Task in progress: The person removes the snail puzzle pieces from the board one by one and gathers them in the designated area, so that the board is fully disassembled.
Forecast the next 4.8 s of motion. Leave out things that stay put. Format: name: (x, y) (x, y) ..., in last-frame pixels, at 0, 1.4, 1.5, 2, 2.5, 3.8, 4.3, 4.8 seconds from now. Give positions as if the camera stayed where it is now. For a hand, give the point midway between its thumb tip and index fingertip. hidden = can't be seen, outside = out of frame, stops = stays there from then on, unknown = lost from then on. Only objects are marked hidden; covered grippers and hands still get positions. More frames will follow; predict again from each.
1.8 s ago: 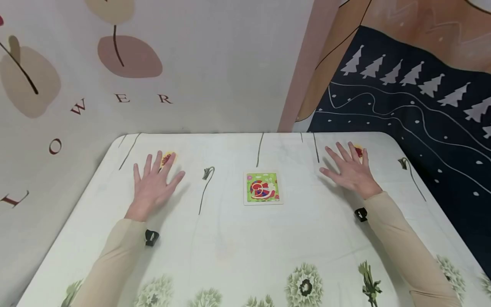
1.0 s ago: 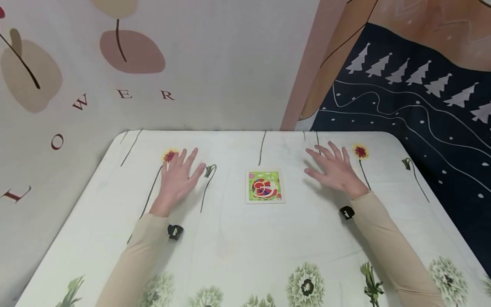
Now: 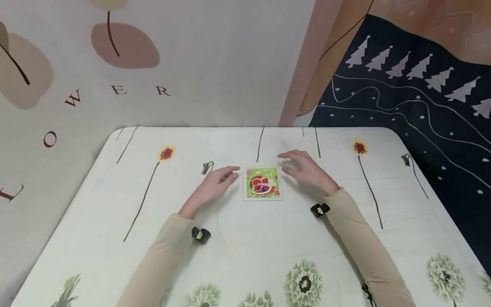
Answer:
green corner puzzle piece with pink flower: (251, 173) (251, 173) (251, 173) (251, 173) (252, 172) (253, 172) (256, 169) (264, 167)
left hand: (231, 171) (241, 187) (241, 187) (241, 187) (242, 188) (244, 189) stops
right hand: (275, 163) (245, 172) (244, 172) (244, 172) (247, 173) (248, 169) (252, 165) (261, 163)

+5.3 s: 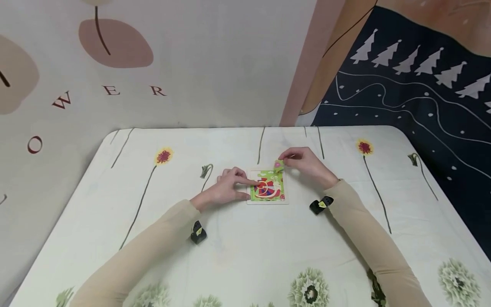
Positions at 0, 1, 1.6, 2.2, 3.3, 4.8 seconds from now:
green corner puzzle piece with pink flower: (278, 165) (301, 161) (306, 162) stops
right hand: (275, 160) (298, 156) (302, 157) (301, 157) (288, 157) (256, 173)

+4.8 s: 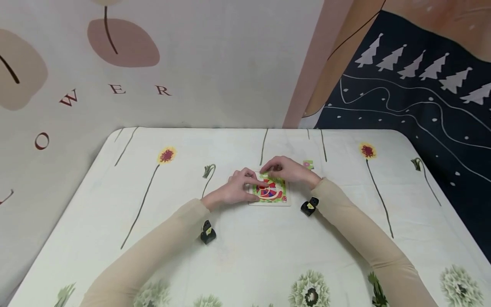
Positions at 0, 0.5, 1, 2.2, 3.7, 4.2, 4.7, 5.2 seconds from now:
green and white edge puzzle piece: (269, 176) (268, 176) (269, 175) (271, 172) (304, 168) (314, 165) (319, 164) (320, 164)
right hand: (258, 174) (260, 176) (261, 177) (265, 169) (298, 163) (309, 159) (314, 159) (314, 161)

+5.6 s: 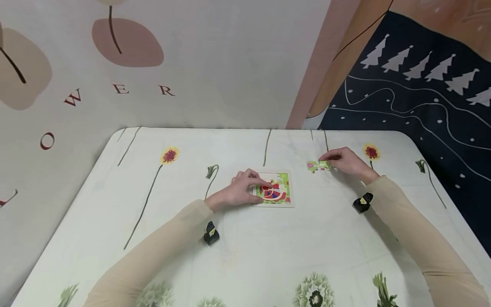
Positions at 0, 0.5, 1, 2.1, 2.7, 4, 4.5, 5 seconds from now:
left hand: (261, 194) (261, 194) (261, 194) (271, 196) stops
right hand: (317, 162) (317, 162) (317, 162) (305, 168) (288, 173) (276, 177) (278, 173) (285, 170)

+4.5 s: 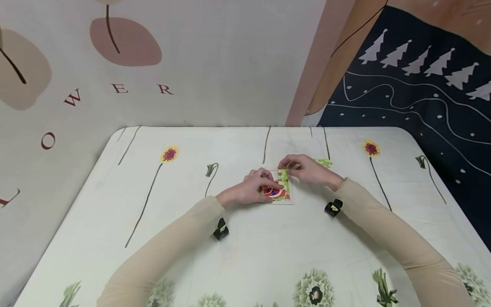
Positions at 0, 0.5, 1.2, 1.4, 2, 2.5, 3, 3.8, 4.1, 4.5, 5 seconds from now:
light green corner puzzle piece: (283, 174) (291, 172) (312, 167) (317, 165) (330, 163) (337, 161) stops
right hand: (277, 170) (284, 168) (306, 161) (310, 160) (323, 157) (330, 156) (331, 157) (330, 159) (331, 160) (331, 159) (324, 159)

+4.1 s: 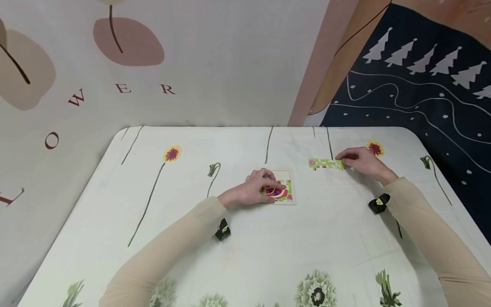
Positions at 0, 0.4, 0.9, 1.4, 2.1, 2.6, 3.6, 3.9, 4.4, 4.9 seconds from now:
green puzzle piece with red tab: (287, 185) (287, 185) (287, 185) (287, 185) (287, 185) (287, 185) (285, 184) (285, 184) (288, 183) (301, 182)
right hand: (334, 160) (334, 159) (327, 159) (311, 165) (295, 172) (285, 179) (285, 181) (284, 181) (288, 178) (300, 177)

